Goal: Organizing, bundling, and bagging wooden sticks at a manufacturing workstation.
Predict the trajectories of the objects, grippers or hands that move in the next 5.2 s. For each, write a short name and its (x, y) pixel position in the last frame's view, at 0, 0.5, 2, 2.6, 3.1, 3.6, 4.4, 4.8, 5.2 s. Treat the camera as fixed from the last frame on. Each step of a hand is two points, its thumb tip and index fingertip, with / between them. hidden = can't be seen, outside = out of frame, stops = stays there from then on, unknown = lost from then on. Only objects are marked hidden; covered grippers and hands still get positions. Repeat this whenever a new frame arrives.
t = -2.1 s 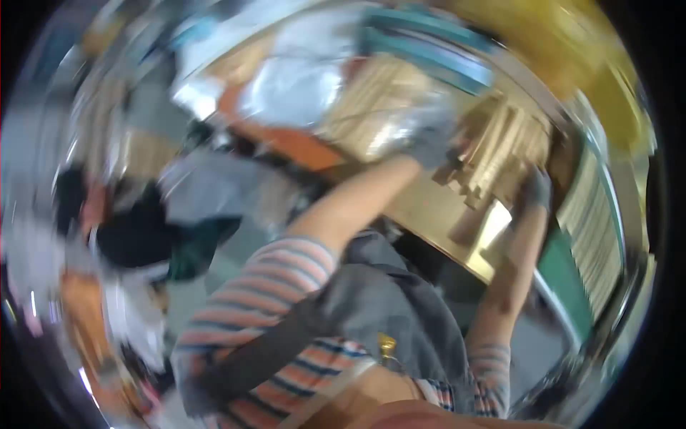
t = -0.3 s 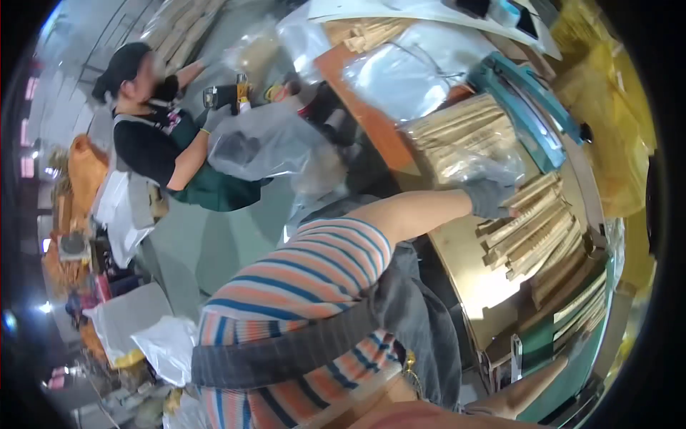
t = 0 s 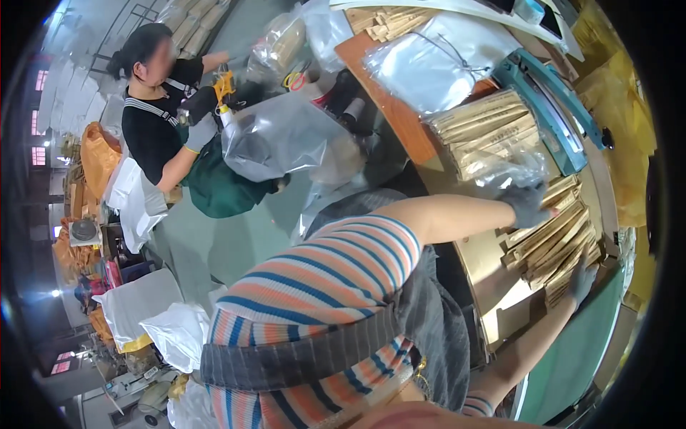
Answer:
bundle of paper-sleeved wooden sticks: (552, 242) (546, 230) (442, 255) (532, 239) (565, 246) (507, 199) (511, 140) (510, 139) (496, 167)
small clear plastic bag: (509, 172) (512, 175) (510, 186) (537, 235) (572, 248) (515, 193) (512, 138) (511, 138) (497, 165)
sealed pack of wooden sticks: (485, 134) (485, 134) (485, 134) (485, 134) (485, 134) (485, 134) (485, 134) (485, 134) (443, 174)
left hand: (554, 212)/(540, 182) (559, 236)/(550, 212) (478, 223)/(482, 216) (557, 196)/(557, 184) (603, 215)/(590, 215) (524, 182)/(526, 172) (530, 114)/(521, 116) (511, 123)/(486, 87) (503, 145)/(493, 146)
right hand: (586, 249)/(597, 265) (562, 230)/(548, 222) (520, 214)/(506, 188) (566, 271)/(571, 272) (607, 287)/(624, 280) (565, 161)/(567, 166) (591, 134)/(593, 142) (590, 136)/(591, 145) (502, 188)/(498, 173)

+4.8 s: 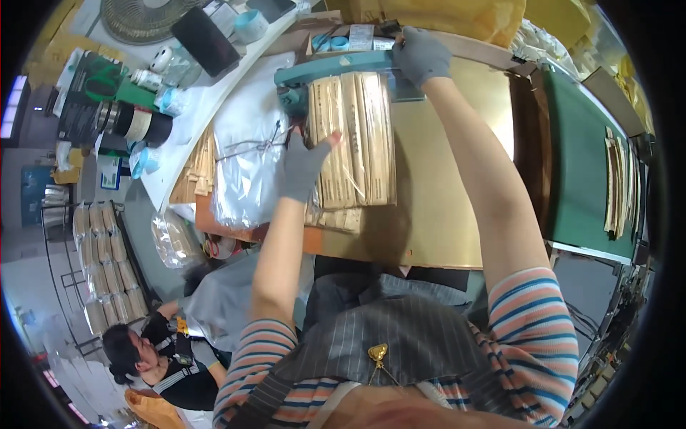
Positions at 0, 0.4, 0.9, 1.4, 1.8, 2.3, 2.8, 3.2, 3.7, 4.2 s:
bundle of paper-sleeved wooden sticks: (352, 139) (362, 183) (296, 265) (251, 313) hidden hidden hidden hidden hidden hidden
small clear plastic bag: (352, 137) (361, 182) (296, 265) (251, 313) hidden hidden hidden hidden hidden hidden
sealed pack of wooden sticks: (334, 219) (323, 272) (260, 351) hidden hidden hidden hidden hidden hidden hidden
large clear plastic sack: (225, 306) (225, 306) (230, 307) (242, 317) (264, 321) (232, 292) stops
orange and black portable bag stitcher: (182, 338) (182, 338) (182, 338) (182, 338) (182, 338) (182, 338) (200, 339) (187, 382) (220, 364) (244, 316)
left hand: (334, 136)/(295, 128) (343, 172)/(346, 167) (209, 324)/(208, 329) (227, 358)/(238, 354) (250, 378)/(258, 378) (216, 331)/(219, 329) (231, 343)/(227, 340) (235, 367)/(226, 363) (299, 367)/(269, 347) (262, 346)/(248, 333)
right hand: (397, 38)/(407, 40) (381, 198)/(373, 178) (321, 262)/(292, 242) (265, 306)/(242, 301) (294, 278)/(277, 258) (309, 301)/(288, 273) (209, 347)/(204, 337) (212, 379)/(218, 372) (230, 354)/(240, 353) (264, 354)/(265, 329)

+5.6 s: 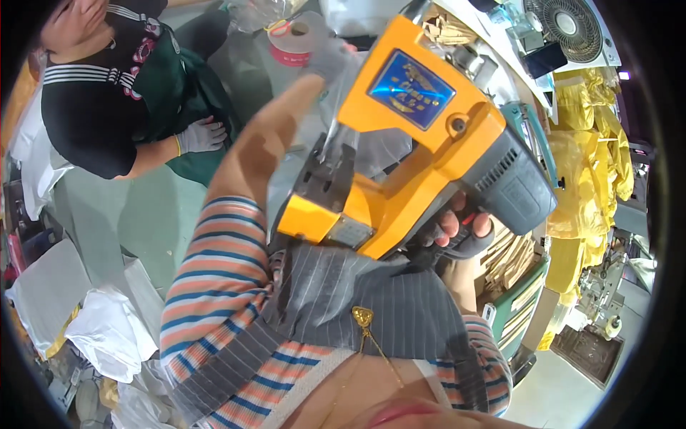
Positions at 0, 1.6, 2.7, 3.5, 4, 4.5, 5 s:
orange and black portable bag stitcher: (418, 150) (523, 99) (315, 41) (309, 34) (307, 29) (358, 53) hidden
left hand: (354, 54)/(350, 56) (196, 204)/(193, 205) (241, 175)/(243, 175) (253, 166)/(253, 168) (259, 151)/(258, 152) (296, 86)/(295, 91) (591, 94)/(593, 92)
right hand: (494, 223)/(467, 182) (544, 196)/(525, 153) (285, 73)/(283, 56) (271, 53)/(269, 46) (247, 53)/(252, 55) (347, 33)/(345, 32) (511, 245)/(510, 263)

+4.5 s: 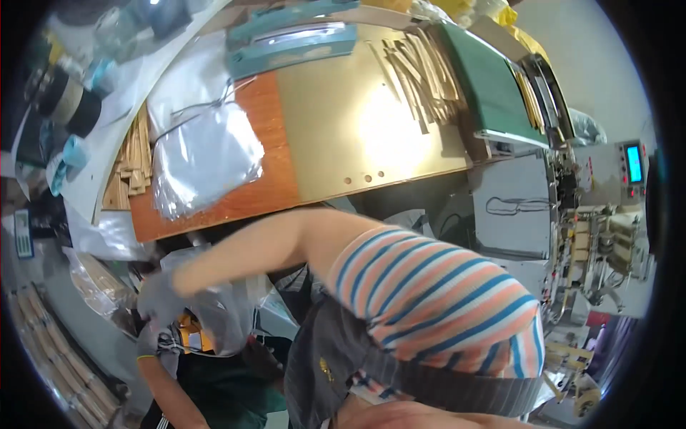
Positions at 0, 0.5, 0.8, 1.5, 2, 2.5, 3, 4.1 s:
bundle of paper-sleeved wooden sticks: (420, 77) (397, 76) (386, 71) (390, 79) (387, 116) (433, 97) (423, 198) (432, 184)
left hand: (208, 313)/(213, 312) outside outside outside (373, 88)/(358, 95) (404, 143)/(385, 88) (340, 168)/(325, 154) (406, 168)/(389, 179)
right hand: (160, 315)/(155, 306) (397, 59)/(415, 59) (385, 57)/(396, 54) (388, 67)/(408, 57) (381, 89)/(359, 94) (421, 127)/(406, 57) (391, 135)/(373, 142) (427, 141)/(385, 141)

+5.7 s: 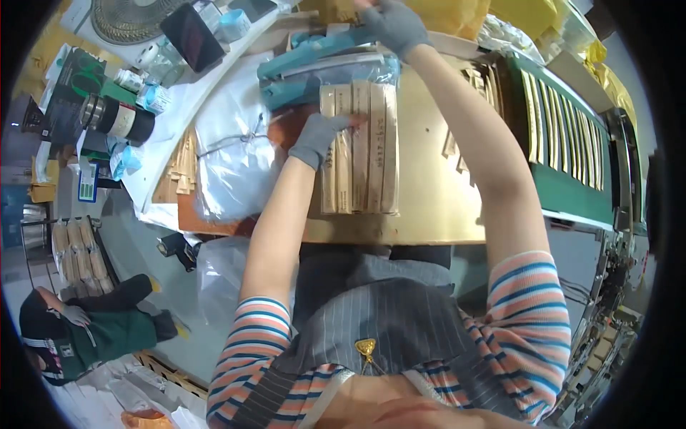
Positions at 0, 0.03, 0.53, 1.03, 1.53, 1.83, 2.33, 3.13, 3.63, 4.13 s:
teal heat sealer with hinged arm: (325, 66) (318, 64) (316, 78) (317, 69) stops
bundle of paper-sleeved wooden sticks: (359, 148) (353, 143) (335, 130) (324, 145) stops
small clear plastic bag: (359, 139) (353, 135) (335, 127) (324, 141) stops
bundle of paper-sleeved wooden sticks: (480, 107) (480, 107) (480, 107) (480, 107) (480, 107) (480, 107) (465, 120) (415, 125) (414, 148) (411, 151)
small clear plastic bag: hidden hidden hidden hidden (289, 207) (349, 196) (331, 146) (357, 118) (354, 130) (343, 138)
left hand: (352, 123)/(351, 117) (346, 115)/(345, 110) (326, 125)/(327, 122) (316, 140)/(306, 133) (268, 194)/(276, 194) (312, 211)/(328, 223) (395, 146)/(380, 128) (405, 102)/(393, 106) (414, 118)/(408, 116) (413, 129)/(406, 126)
right hand: (365, 12)/(376, 14) (354, 5)/(365, 5) (367, 36)/(375, 40) (379, 152)/(391, 119) (380, 195)/(371, 185) (378, 176)/(385, 178) (461, 109)/(496, 96) (416, 104)/(434, 107) (424, 111)/(410, 116) (421, 120)/(408, 120)

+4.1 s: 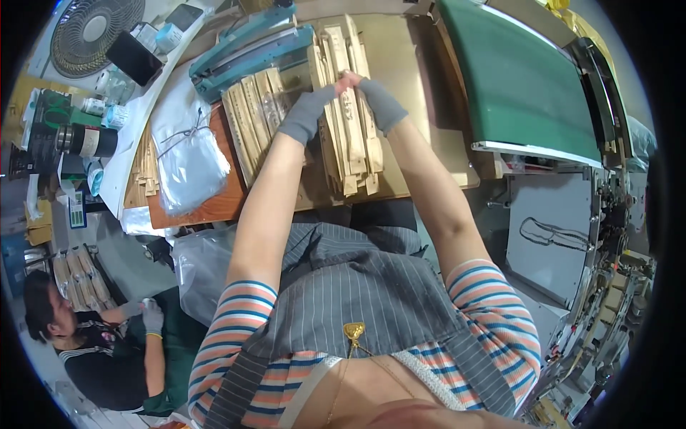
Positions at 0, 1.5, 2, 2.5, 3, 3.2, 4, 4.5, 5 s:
bundle of paper-sleeved wooden sticks: (257, 120) (257, 120) (257, 120) (257, 120) (257, 120) (257, 120) (257, 120) (279, 173) (224, 250)
small clear plastic bag: (257, 118) (257, 118) (257, 118) (257, 118) (257, 118) (257, 118) (257, 118) (280, 173) (225, 249)
bundle of paper-sleeved wooden sticks: (347, 109) (350, 221) (329, 184) (377, 88) (308, 145) (296, 140) (276, 108) (273, 112) (251, 212)
small clear plastic bag: (279, 109) (324, 123) (336, 178) (379, 73) (312, 129) (300, 117) (274, 105) (271, 109) (247, 213)
left hand: (345, 87)/(343, 87) (320, 196)/(311, 200) (316, 113)/(313, 113) (316, 34)/(322, 38) (266, 50)/(273, 29) (290, 116)/(287, 84) (260, 86)/(253, 84) (238, 121)/(247, 128) (190, 274)/(191, 273)
right hand: (351, 77)/(340, 81) (374, 134)/(325, 134) (378, 149)/(385, 138) (439, 46)/(435, 43) (322, 93)/(327, 55) (298, 43)/(306, 39) (293, 14)/(300, 15) (281, 89)/(296, 83) (253, 208)/(245, 197)

